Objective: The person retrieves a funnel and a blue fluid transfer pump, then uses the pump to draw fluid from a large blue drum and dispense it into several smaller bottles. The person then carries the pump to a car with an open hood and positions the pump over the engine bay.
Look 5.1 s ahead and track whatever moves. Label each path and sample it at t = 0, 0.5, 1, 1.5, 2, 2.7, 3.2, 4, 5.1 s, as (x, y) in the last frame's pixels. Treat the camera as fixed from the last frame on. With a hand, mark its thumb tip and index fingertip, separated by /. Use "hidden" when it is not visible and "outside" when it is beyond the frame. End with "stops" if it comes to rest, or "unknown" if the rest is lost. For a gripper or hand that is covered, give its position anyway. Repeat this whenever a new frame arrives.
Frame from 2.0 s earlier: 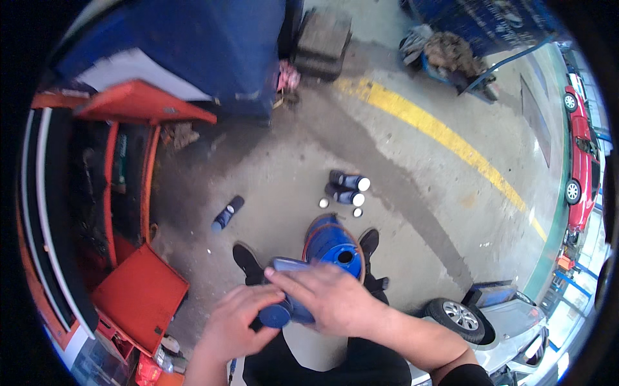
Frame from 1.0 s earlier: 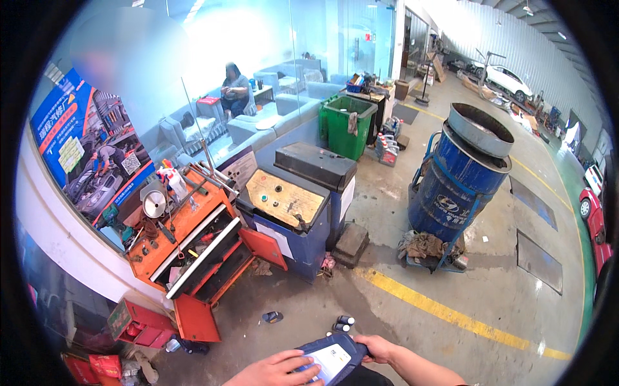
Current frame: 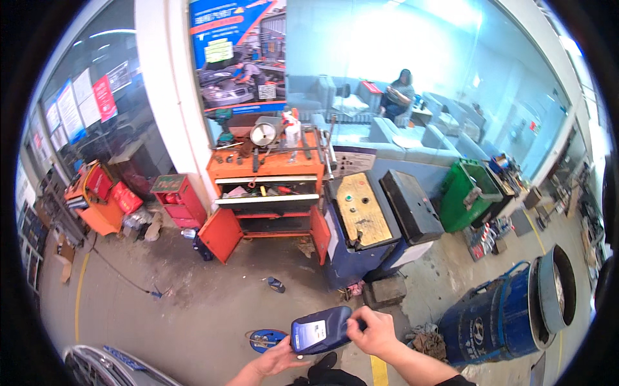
dark blue oil bottle: (320, 331) (313, 361) (343, 360) (336, 340) (329, 335) stops
dark blue oil bottle: (276, 285) (276, 285) (276, 285) (276, 285) (276, 285) (276, 285) (276, 285) (276, 285) (327, 314)
blue bottle cap with white liner: hidden hidden (349, 360) (408, 343) (399, 342) (307, 311) stops
left hand: (288, 345)/(303, 332) (335, 364)/(321, 346) (352, 367)/(345, 355) (346, 346)/(333, 345) (357, 355)/(347, 357) (318, 378)/(316, 380) (343, 371)/(342, 374) (353, 336)/(347, 338) (335, 358)/(330, 347)
right hand: (348, 322)/(353, 320) (332, 349)/(341, 345) (366, 358)/(353, 359) (394, 343)/(388, 338) (383, 345)/(378, 338) (304, 283)/(299, 268) (251, 176)/(252, 173) (281, 288)/(282, 275) (306, 308)/(314, 314)

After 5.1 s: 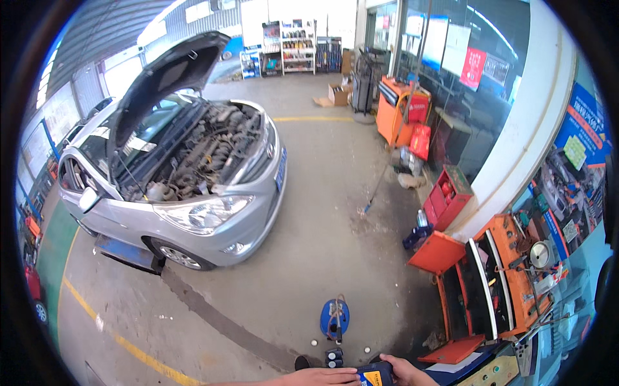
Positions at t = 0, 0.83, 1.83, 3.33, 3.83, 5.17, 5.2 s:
dark blue oil bottle: (375, 375) (355, 377) (343, 385) (381, 360) (385, 368) (375, 369) (374, 369)
left hand: outside (336, 376)/(355, 367) outside/(366, 385) (379, 371)/(377, 351) (382, 376)/(377, 354) (371, 380)/(368, 358) (371, 381)/(367, 358)
right hand: (384, 356)/(376, 364) outside outside (508, 255)/(510, 253) (474, 286)/(479, 284) (481, 301)/(480, 308) (481, 302)/(479, 306)

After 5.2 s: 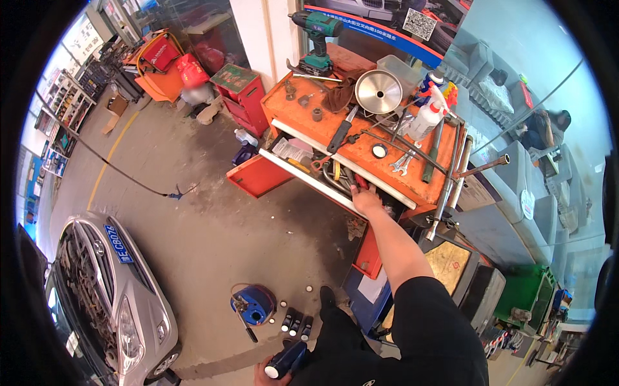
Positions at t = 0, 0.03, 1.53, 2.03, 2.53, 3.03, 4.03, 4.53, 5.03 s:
dark blue oil bottle: (287, 359) (287, 359) (236, 370) (260, 372) (277, 371) (291, 370) (268, 361) (278, 347) (277, 335)
red-handled screwdriver: (362, 183) (359, 183) outside hidden (422, 337) (421, 297) (368, 330) hidden hidden
left hand: (289, 375)/(268, 361) (289, 375)/(268, 361) (244, 377)/(229, 366) (268, 380)/(256, 369) (282, 377)/(271, 363) (293, 380)/(283, 364) (265, 372)/(262, 367) (273, 353)/(269, 349) (270, 336)/(265, 334)
right hand: (350, 188)/(358, 188) (351, 189)/(355, 189) outside outside (424, 304)/(433, 309) (415, 272)/(429, 276) (273, 370)/(270, 346) (284, 358)/(279, 333) (282, 346)/(277, 321)

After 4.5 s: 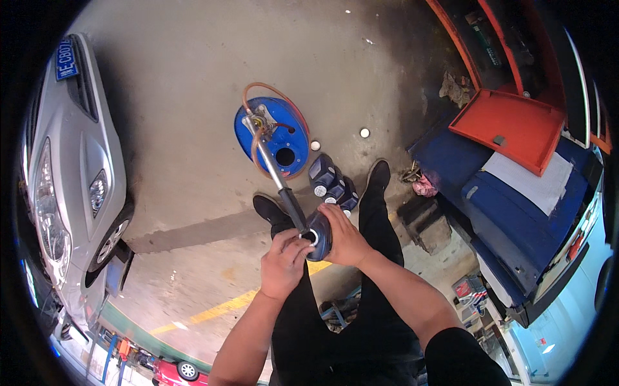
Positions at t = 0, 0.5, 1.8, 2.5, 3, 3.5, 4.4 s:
dark blue oil bottle: (317, 235) (309, 204) (305, 189) (315, 186) stops
left hand: (311, 250)/(306, 241) (301, 207)/(289, 200) (294, 188)/(315, 191) (300, 185)/(314, 188) (300, 177)/(316, 179) (298, 173)/(315, 177) (303, 177)/(317, 179)
right hand: (315, 254)/(322, 204) (313, 229)/(316, 176) (298, 158)/(301, 176) (309, 167)/(317, 177) (307, 165)/(317, 175) (306, 165)/(315, 173) (310, 165)/(320, 173)

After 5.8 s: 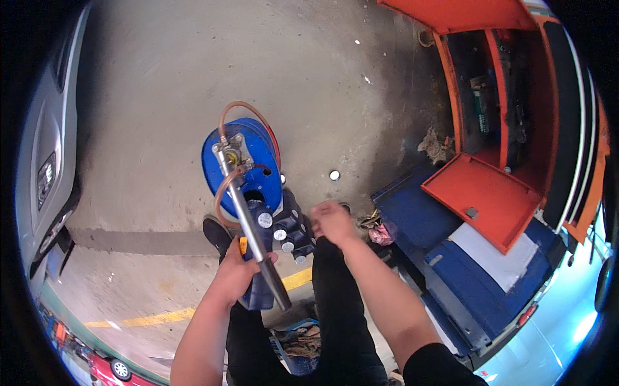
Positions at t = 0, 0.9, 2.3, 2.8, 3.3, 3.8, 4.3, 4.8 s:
dark blue oil bottle: (256, 261) (257, 255) (257, 270) (303, 269) (337, 257) (369, 217) (393, 187) (392, 192)
blue bottle cap with white liner: (335, 175) (324, 191) hidden (349, 253) (378, 256) (393, 234) hidden hidden
left hand: (274, 256)/(251, 240) (270, 278)/(239, 238) (274, 289)/(265, 237) (306, 279)/(311, 235) (324, 264)/(353, 232) (346, 227)/(367, 200) (259, 247)/(254, 218) (241, 236)/(259, 221)
right hand: (309, 207)/(312, 212) (318, 200)/(329, 190) (304, 244)/(321, 246) (353, 262)/(362, 242) (377, 266)/(387, 257) (395, 228)/(393, 242) (410, 185)/(402, 203) (364, 280)/(371, 272)

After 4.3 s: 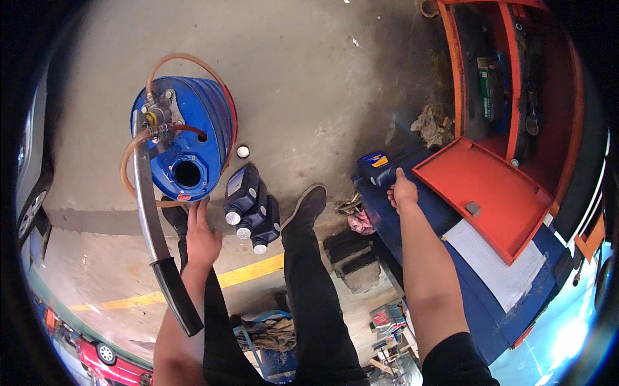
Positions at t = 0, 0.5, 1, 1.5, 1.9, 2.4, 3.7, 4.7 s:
red-handled screwdriver: hidden (521, 319) (497, 307) outside (260, 242) (248, 226) (264, 237) (281, 254)
left hand: (214, 231)/(207, 196) (193, 217)/(215, 201) (181, 289)/(185, 266) (168, 285)/(177, 254) (231, 212)/(250, 186) (239, 213)/(254, 205) (242, 225)/(257, 215) (254, 238)/(270, 231)
right hand: (399, 168)/(388, 188) (332, 283)/(341, 272) (496, 308)/(502, 309) (342, 384)/(362, 374) (239, 237)/(254, 232) (232, 227)/(245, 223) (248, 236)/(261, 232) (263, 248)/(276, 248)

